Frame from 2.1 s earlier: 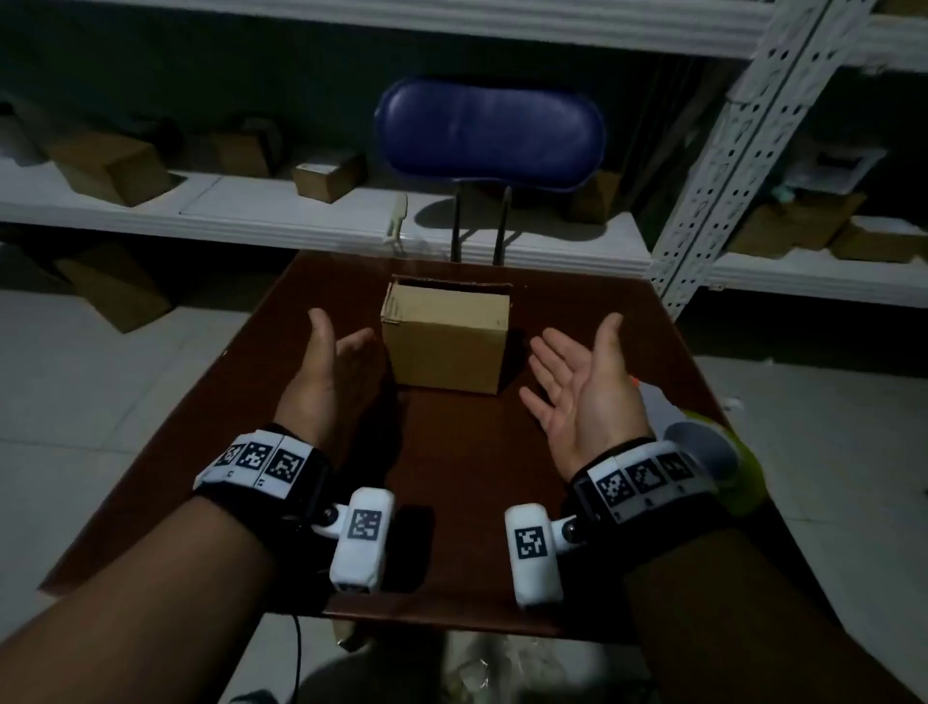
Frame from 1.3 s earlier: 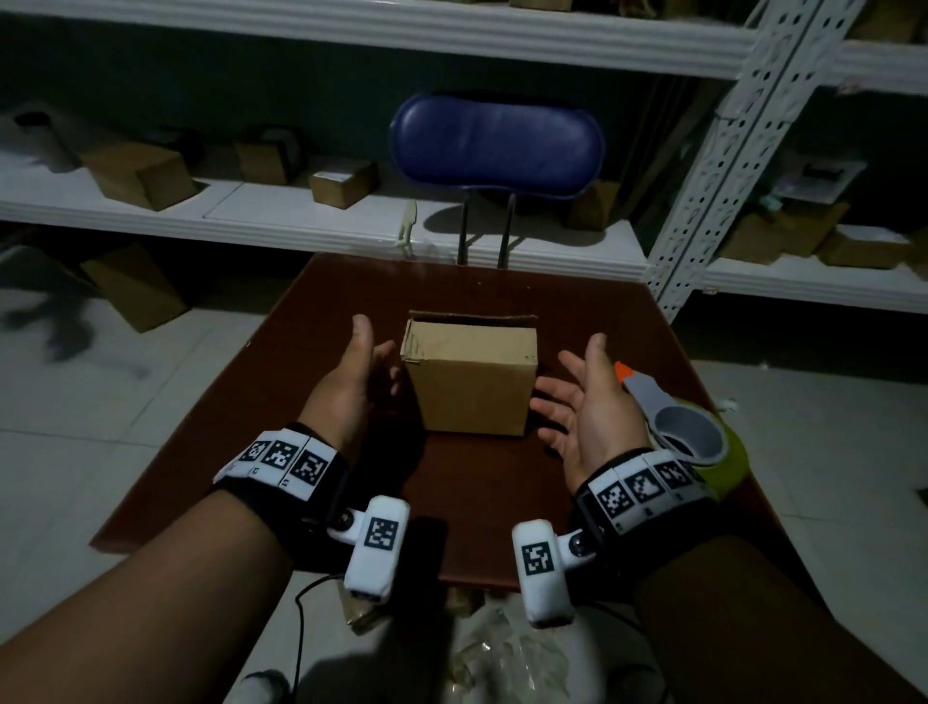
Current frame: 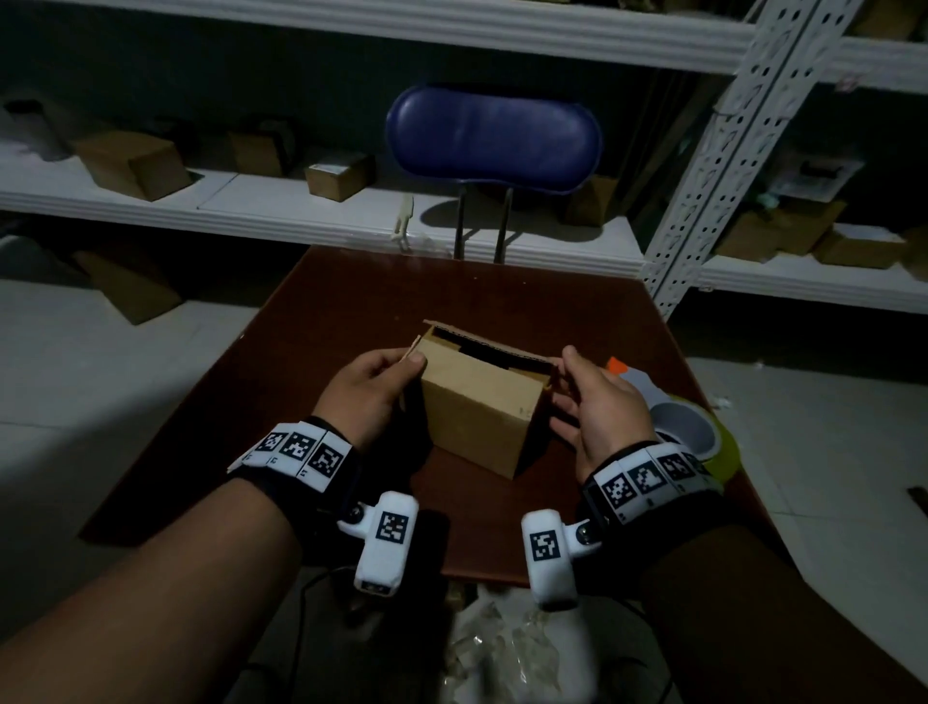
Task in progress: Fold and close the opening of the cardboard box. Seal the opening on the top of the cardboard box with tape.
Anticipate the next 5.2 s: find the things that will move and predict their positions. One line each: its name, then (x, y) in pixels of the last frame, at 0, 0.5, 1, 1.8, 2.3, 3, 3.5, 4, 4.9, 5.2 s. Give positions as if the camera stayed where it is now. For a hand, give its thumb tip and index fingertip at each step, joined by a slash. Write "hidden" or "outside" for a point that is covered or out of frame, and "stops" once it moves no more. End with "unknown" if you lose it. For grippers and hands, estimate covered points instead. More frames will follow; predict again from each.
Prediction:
small brown cardboard box: (483, 398) (472, 392) (460, 395) (442, 397) (445, 395) (443, 394) (450, 394) (460, 399) (475, 426) (476, 426)
orange tape dispenser with tape roll: (677, 427) (677, 427) (677, 427) (677, 427) (677, 427) (646, 427) (637, 410) (625, 392) (616, 402) (611, 385)
left hand: (420, 350)/(421, 359) (431, 352)/(417, 377) (435, 375)/(438, 363) (415, 368)/(411, 356) (415, 358)/(404, 352) (418, 360)/(408, 353) (433, 377)/(426, 334) (464, 399)/(447, 358) (411, 383)/(456, 381) (433, 329)/(447, 314)
right hand: (561, 347)/(547, 361) (537, 372)/(534, 377) (488, 393)/(503, 374) (494, 361)/(482, 373) (604, 337)/(599, 366) (591, 412)/(642, 381) (623, 403)/(637, 362) (647, 358)/(625, 352) (635, 312)/(640, 365) (631, 292)/(641, 345)

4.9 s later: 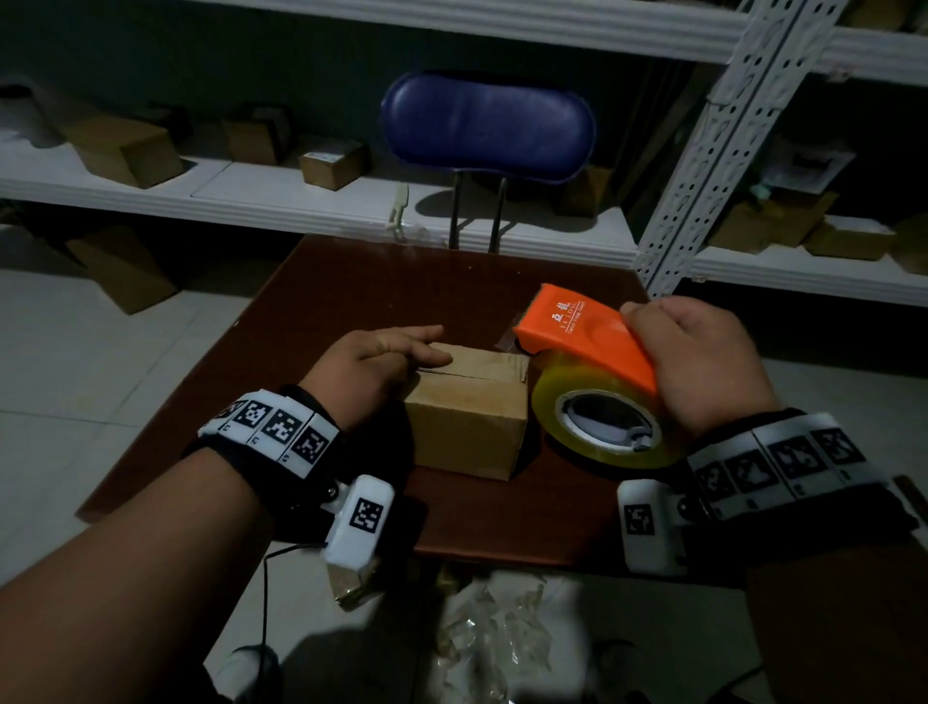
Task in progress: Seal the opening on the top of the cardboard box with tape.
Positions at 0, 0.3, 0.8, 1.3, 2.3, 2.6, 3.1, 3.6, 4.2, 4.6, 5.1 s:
orange tape dispenser with tape roll: (597, 377) (585, 356) (442, 256) (389, 240) (359, 251) (377, 256) (426, 263) (463, 278) (478, 290) (436, 278) (390, 295)
left hand: (403, 366)/(447, 365) (424, 312)/(439, 298) (434, 284)/(444, 270) (403, 287)/(373, 263) (386, 284)/(335, 266) (388, 286)/(339, 270) (372, 287)/(326, 270) (354, 290)/(307, 271) (332, 289)/(283, 272) (308, 294)/(265, 277) (294, 312)/(251, 297)
right hand: (621, 296)/(626, 348) (617, 275)/(627, 327) (527, 208)/(556, 261) (498, 215)/(535, 260) (490, 220)/(528, 270) (496, 221)/(537, 275) (521, 224)/(573, 272) (539, 233)/(594, 281) (546, 237)/(593, 287) (519, 233)/(563, 279) (465, 249)/(506, 284)

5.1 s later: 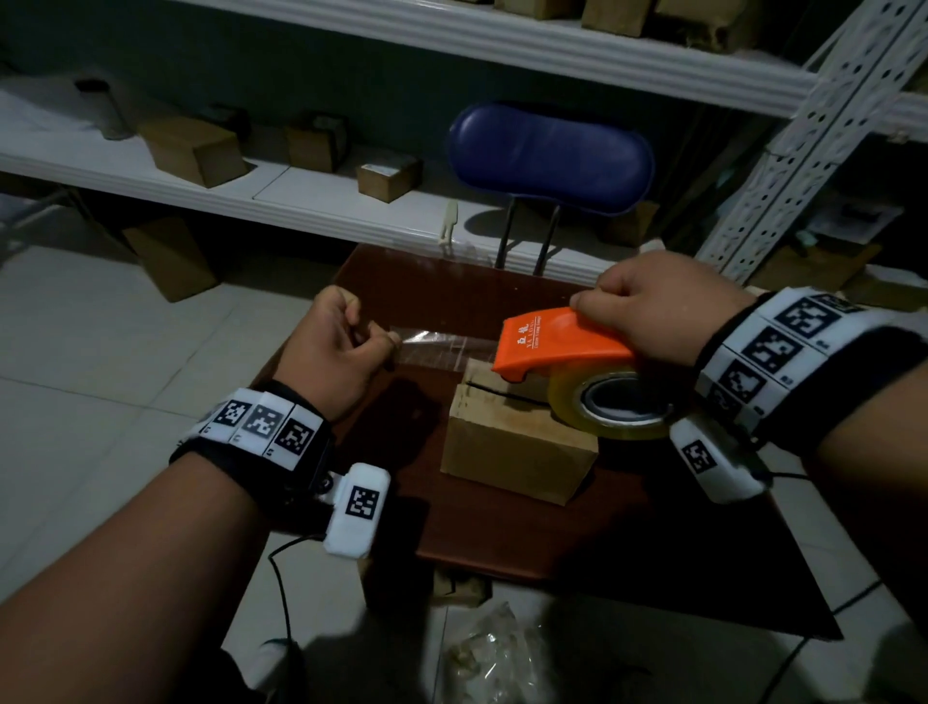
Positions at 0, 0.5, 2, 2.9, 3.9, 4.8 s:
orange tape dispenser with tape roll: (593, 370) (587, 372) (582, 378) (619, 385) (645, 402) (645, 423)
left hand: (386, 333)/(359, 320) (419, 378)/(395, 371) (474, 372)/(489, 377) (492, 353)/(503, 369) stops
right hand: (561, 292)/(595, 326) (552, 291)/(584, 326) (533, 311)/(577, 337) (571, 330)/(623, 344) (601, 347)/(659, 363) (610, 368)/(656, 387)

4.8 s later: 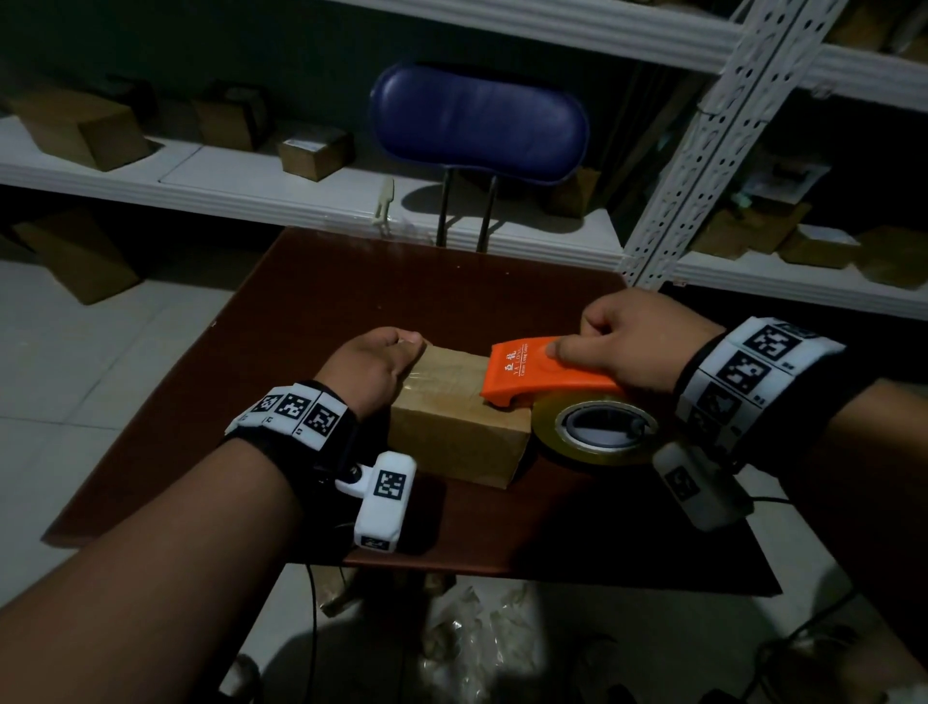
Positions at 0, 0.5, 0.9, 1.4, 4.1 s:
orange tape dispenser with tape roll: (577, 398) (569, 399) (560, 403) (575, 401) (618, 426)
left hand: (419, 332)/(431, 354) (426, 297)/(424, 324) (451, 354)/(418, 334) (450, 352)/(420, 340) (450, 353)/(421, 344)
right hand: (538, 343)/(587, 359) (532, 344)/(587, 358) (527, 346)/(579, 363) (539, 344)/(587, 360) (573, 380)/(599, 378)

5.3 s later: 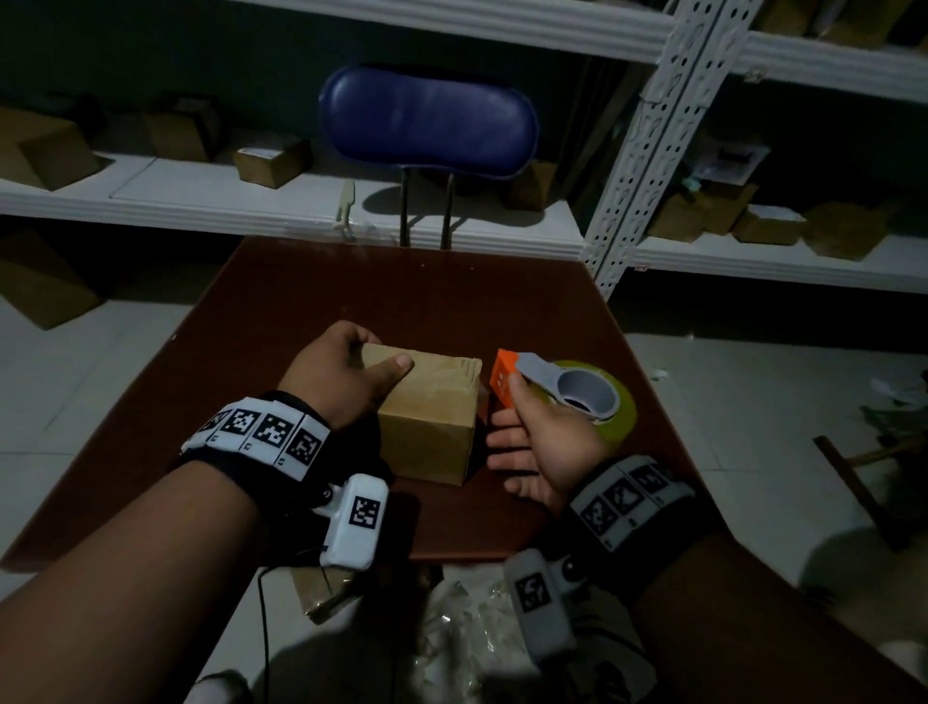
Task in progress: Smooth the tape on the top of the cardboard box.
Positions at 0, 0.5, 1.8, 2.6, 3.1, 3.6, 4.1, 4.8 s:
small brown cardboard box: (423, 412) (422, 415) (407, 413) (403, 411) (402, 411) (395, 424) stops
left hand: (407, 352)/(377, 347) (404, 355)/(373, 350) (403, 365)/(369, 370) (410, 386)/(385, 372) (370, 387)/(380, 373) (395, 356)/(348, 381) (305, 360)/(292, 342) (360, 423)/(365, 379)
right hand: (511, 372)/(490, 424) (487, 358)/(453, 400) (429, 357)/(459, 344) (417, 356)/(466, 337) (428, 366)/(462, 342) (415, 360)/(428, 372) (437, 358)/(431, 354) (406, 407)/(433, 356)

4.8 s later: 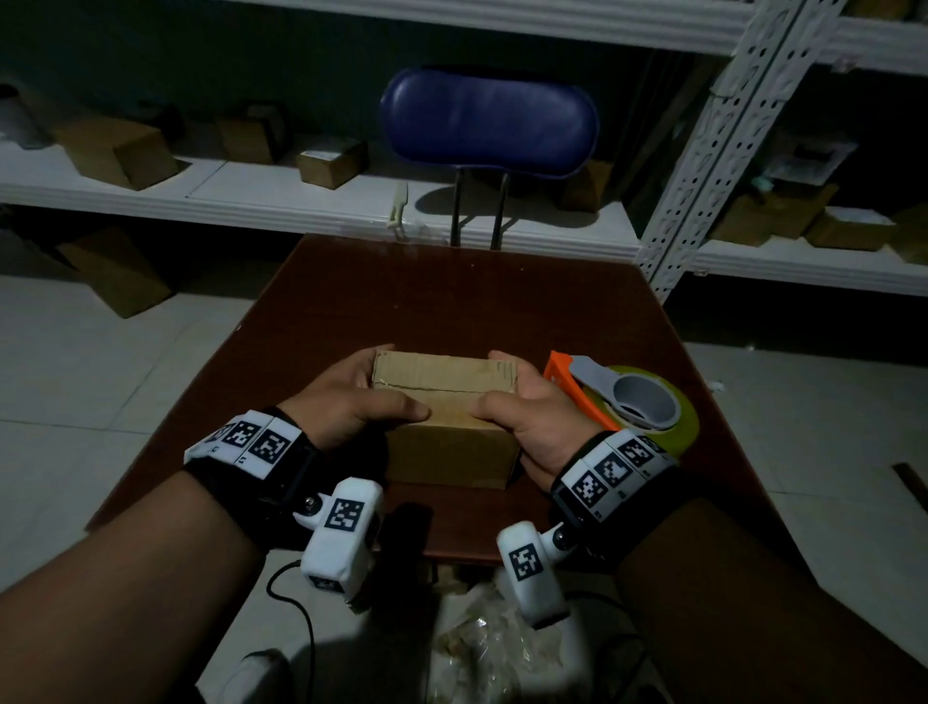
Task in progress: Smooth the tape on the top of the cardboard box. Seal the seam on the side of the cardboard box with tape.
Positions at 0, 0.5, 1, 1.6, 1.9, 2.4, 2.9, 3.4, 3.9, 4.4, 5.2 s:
small brown cardboard box: (447, 417) (446, 419) (444, 416) (434, 408) (437, 416) (432, 417) (445, 429) (446, 426) (434, 405) (441, 390) (447, 389)
orange tape dispenser with tape roll: (625, 406) (625, 406) (625, 406) (625, 406) (625, 406) (625, 406) (625, 406) (625, 406) (625, 406) (608, 412) (598, 362)
left hand: (415, 418)/(422, 374) (380, 369)/(387, 344) (406, 369)/(401, 351) (406, 353)/(390, 333) (445, 403)/(388, 330) (354, 322)/(384, 341) (416, 373)/(415, 340) (453, 392)/(399, 330) (433, 428)/(403, 324) (444, 407)/(391, 312) (435, 328)/(430, 284)
right hand: (461, 404)/(486, 355) (485, 358)/(486, 353) (499, 362)/(479, 361) (476, 371)/(492, 395) (493, 360)/(465, 370) (470, 377)/(454, 382) (441, 416)/(469, 348) (456, 352)/(471, 351) (527, 311)/(508, 324) (566, 383)/(595, 366) (596, 335)/(586, 308)

